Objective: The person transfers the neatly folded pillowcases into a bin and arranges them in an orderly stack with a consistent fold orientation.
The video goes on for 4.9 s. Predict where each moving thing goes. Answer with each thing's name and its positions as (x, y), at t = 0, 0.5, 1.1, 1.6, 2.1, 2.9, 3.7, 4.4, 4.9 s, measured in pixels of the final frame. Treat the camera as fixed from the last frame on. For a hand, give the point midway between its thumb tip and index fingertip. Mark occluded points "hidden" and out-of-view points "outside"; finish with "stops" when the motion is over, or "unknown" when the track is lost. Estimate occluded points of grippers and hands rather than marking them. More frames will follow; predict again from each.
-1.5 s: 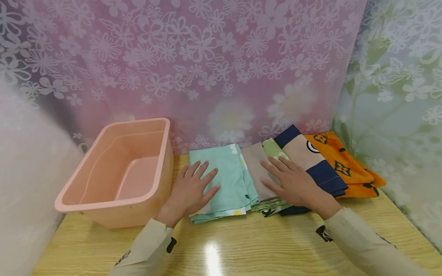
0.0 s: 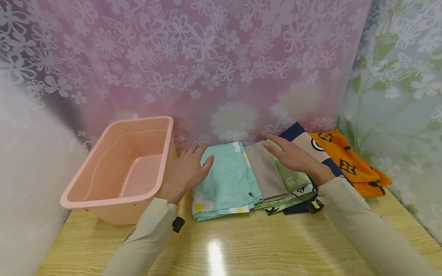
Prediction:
left hand: (215, 150) (214, 156) (207, 162) (201, 167) (197, 173) (199, 177) stops
right hand: (268, 140) (267, 142) (263, 150) (258, 155) (254, 158) (249, 167) (246, 169) stops

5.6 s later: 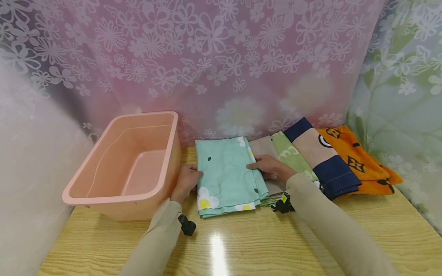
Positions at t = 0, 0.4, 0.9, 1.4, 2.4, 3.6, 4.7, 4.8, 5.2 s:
mint green floral pillowcase: (229, 175) (229, 173) (230, 172) (233, 171) (248, 162) (220, 146) (157, 144) (152, 145) (139, 150)
left hand: (206, 171) (207, 166) (208, 162) (208, 161) (215, 147) (190, 127) (133, 126) (129, 127) (116, 133)
right hand: (251, 163) (251, 162) (250, 163) (253, 157) (272, 143) (252, 127) (193, 126) (189, 128) (175, 133)

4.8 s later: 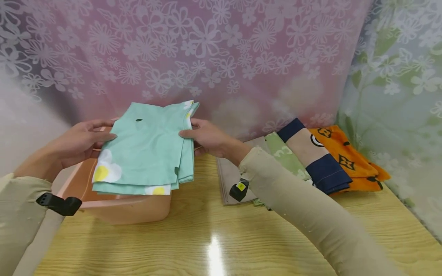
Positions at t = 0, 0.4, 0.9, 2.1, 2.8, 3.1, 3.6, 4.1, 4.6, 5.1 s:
mint green floral pillowcase: (148, 147) (135, 151) (127, 154) (120, 157) (116, 157) (117, 157) (118, 158) (141, 171) stops
left hand: (124, 129) (110, 135) (106, 141) (101, 148) (101, 148) (102, 149) (102, 150) (113, 148) (145, 138) (178, 138)
right hand: (184, 129) (170, 134) (162, 138) (157, 142) (157, 142) (156, 140) (156, 144) (157, 148) (199, 137) (227, 134)

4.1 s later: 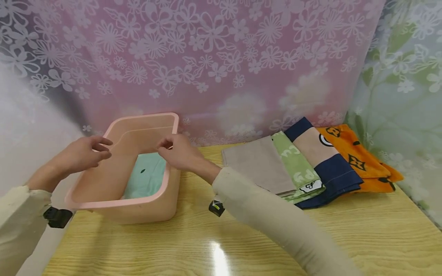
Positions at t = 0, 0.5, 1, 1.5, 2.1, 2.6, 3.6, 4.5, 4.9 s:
left hand: (120, 148) (152, 138) (185, 138) (207, 142) (233, 156) (235, 161) (235, 167) (228, 160) (228, 162)
right hand: (164, 148) (206, 136) (234, 134) (255, 137) (271, 144) (280, 149) (286, 157) (287, 148) (289, 149)

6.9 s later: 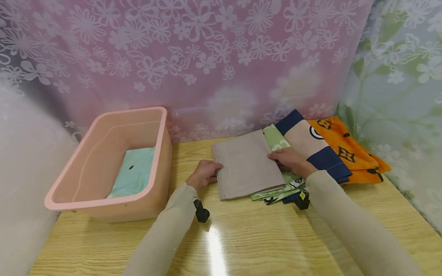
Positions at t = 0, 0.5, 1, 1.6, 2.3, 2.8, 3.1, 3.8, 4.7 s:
plain gray-beige pillowcase: (247, 164) (247, 164) (246, 165) (250, 158) (252, 147) (233, 139) (215, 137) (177, 136) (130, 146)
left hand: (228, 166) (228, 165) (226, 162) (228, 152) (225, 140) (207, 129) (188, 127) (153, 121) (111, 137)
right hand: (273, 155) (273, 155) (274, 153) (279, 144) (281, 133) (270, 123) (253, 125) (216, 124) (168, 132)

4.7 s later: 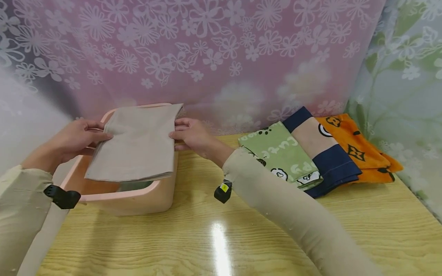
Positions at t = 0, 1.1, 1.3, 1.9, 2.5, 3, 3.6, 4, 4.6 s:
plain gray-beige pillowcase: (138, 142) (125, 152) (125, 152) (124, 153) (125, 153) (125, 153) (125, 153) (125, 152) (137, 170)
left hand: (119, 133) (106, 147) (106, 147) (107, 148) (107, 148) (107, 148) (108, 148) (108, 147) (100, 133)
right hand: (175, 128) (159, 138) (159, 138) (159, 143) (160, 145) (160, 144) (158, 141) (158, 142) (161, 134)

